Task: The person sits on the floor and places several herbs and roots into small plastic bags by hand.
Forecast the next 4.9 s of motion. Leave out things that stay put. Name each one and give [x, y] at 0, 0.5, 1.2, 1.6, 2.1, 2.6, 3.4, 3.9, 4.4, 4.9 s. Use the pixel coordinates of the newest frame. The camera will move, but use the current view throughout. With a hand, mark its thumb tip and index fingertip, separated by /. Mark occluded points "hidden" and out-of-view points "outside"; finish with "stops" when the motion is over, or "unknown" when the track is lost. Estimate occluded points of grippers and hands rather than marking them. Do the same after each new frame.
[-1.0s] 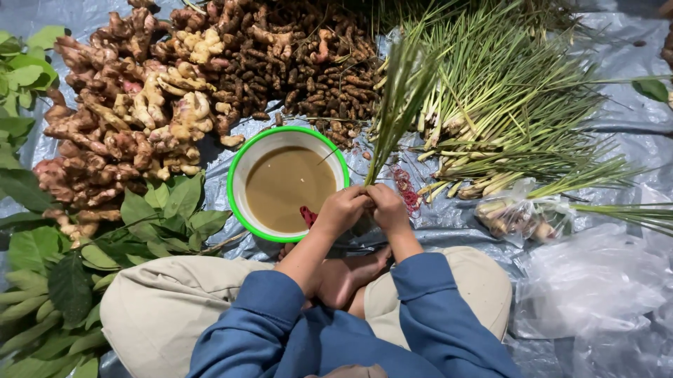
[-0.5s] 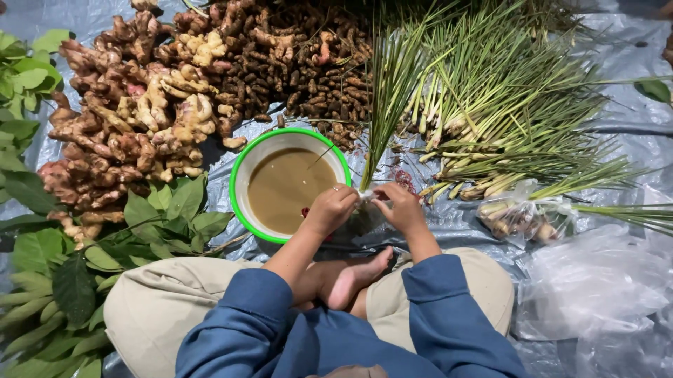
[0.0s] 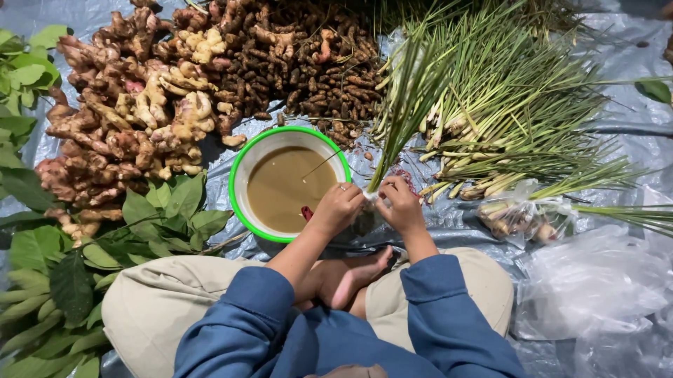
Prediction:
small plastic bag of herbs with lemongrass stalks: [368, 202] [373, 200] [383, 207] [381, 206] [382, 205] [394, 193] [479, 199] [531, 237] [527, 241] [515, 237]
left hand: [362, 198]/[359, 200] [364, 199]/[362, 197] [382, 216]/[377, 216] [369, 208]/[363, 202] [380, 209]/[374, 200] [396, 195]/[390, 184] [370, 195]/[374, 180] [305, 188]/[304, 175] [285, 197]/[287, 182] [282, 210]/[287, 193]
right hand: [377, 194]/[380, 195] [384, 194]/[385, 193] [404, 189]/[404, 185] [390, 196]/[395, 193] [394, 190]/[398, 176] [382, 213]/[400, 191] [462, 183]/[480, 191] [542, 223]/[549, 237] [529, 221]/[557, 234] [548, 233]/[545, 238]

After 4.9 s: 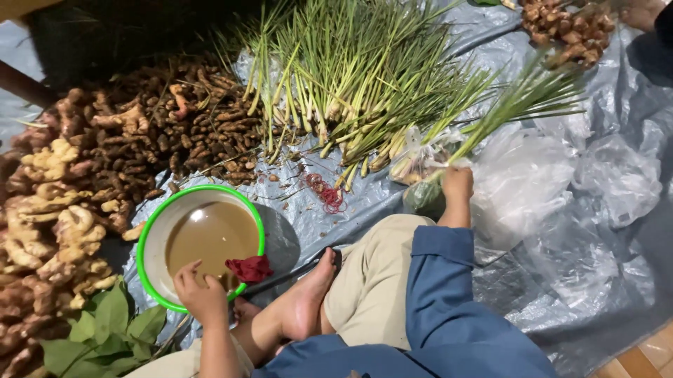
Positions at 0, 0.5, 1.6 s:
small plastic bag of herbs with lemongrass stalks: [433, 184] [427, 186] [407, 219]
left hand: [203, 281]/[199, 263] [217, 273]/[206, 262] [174, 278]/[175, 269]
right hand: [454, 168]/[457, 171] [446, 168]/[470, 163] [252, 285]/[245, 266]

